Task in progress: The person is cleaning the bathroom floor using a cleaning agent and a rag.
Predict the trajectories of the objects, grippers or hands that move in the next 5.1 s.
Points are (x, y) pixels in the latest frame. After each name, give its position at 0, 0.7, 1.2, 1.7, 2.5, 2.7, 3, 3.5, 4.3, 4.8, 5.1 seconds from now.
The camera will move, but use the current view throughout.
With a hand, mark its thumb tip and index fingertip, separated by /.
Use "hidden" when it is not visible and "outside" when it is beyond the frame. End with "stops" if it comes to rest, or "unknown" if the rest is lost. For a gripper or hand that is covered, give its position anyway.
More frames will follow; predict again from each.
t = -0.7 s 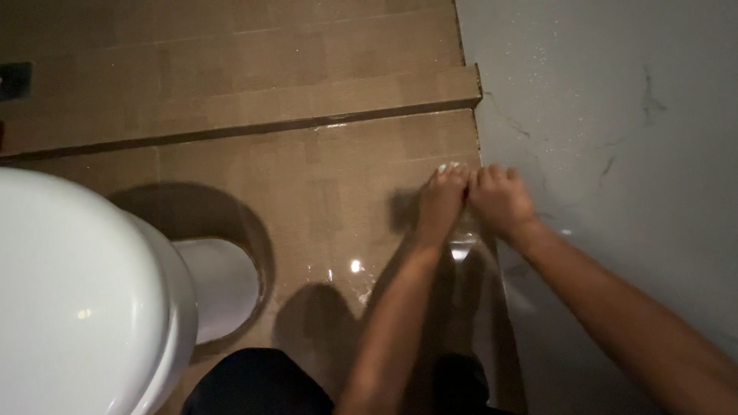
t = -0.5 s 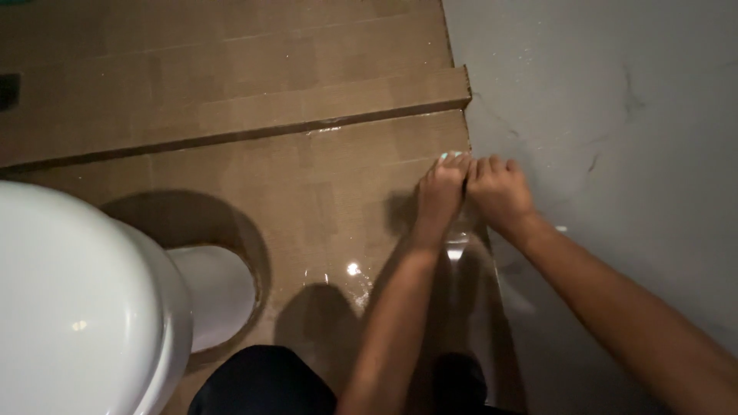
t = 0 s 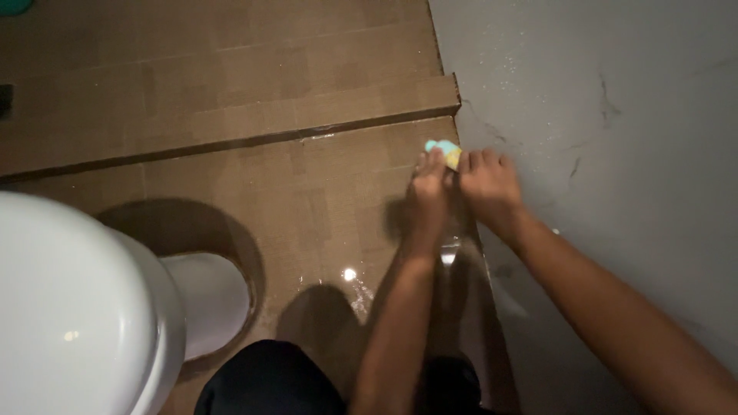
turquoise cleaner bottle with purple label: (457, 160) (399, 161) (380, 170) (362, 186) (351, 192) (355, 194) (357, 195) (358, 188) (372, 178) (392, 195) (393, 189)
left hand: (442, 169)/(434, 150) (403, 163)/(395, 154) (384, 187)/(379, 176) (360, 199)/(357, 190) (350, 206)/(342, 197) (353, 204)/(346, 201) (355, 205)/(349, 202) (356, 199)/(350, 201) (369, 190)/(366, 187) (387, 206)/(382, 204) (383, 205)/(381, 201)
right hand: (466, 173)/(467, 159) (399, 193)/(399, 162) (380, 180)/(363, 160) (364, 193)/(351, 176) (352, 199)/(340, 183) (356, 200)/(346, 188) (360, 200)/(351, 191) (359, 192)/(348, 179) (376, 183)/(369, 174) (392, 204)/(382, 193) (394, 201)/(386, 188)

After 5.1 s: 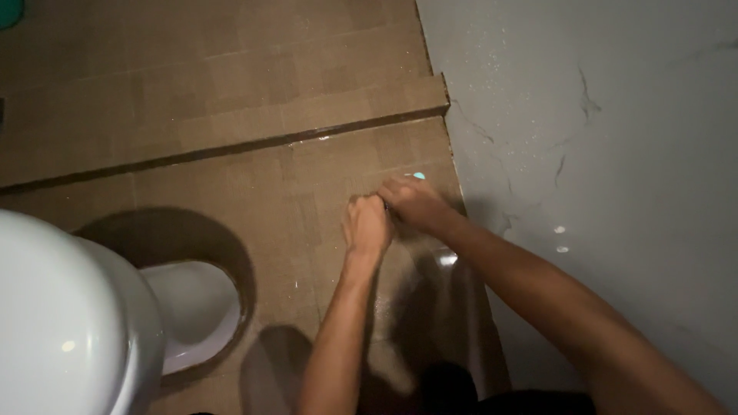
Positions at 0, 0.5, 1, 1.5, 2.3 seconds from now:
turquoise cleaner bottle with purple label: (390, 198) (386, 199) (364, 207) (363, 221) (352, 314)
left hand: (380, 214)/(378, 210) (376, 210)/(375, 210) (366, 218)/(359, 219) (365, 232)/(360, 234) (354, 339)/(341, 334)
right hand: (391, 210)/(382, 197) (386, 205)/(376, 195) (367, 213)/(355, 206) (365, 223)/(356, 214) (354, 331)/(334, 309)

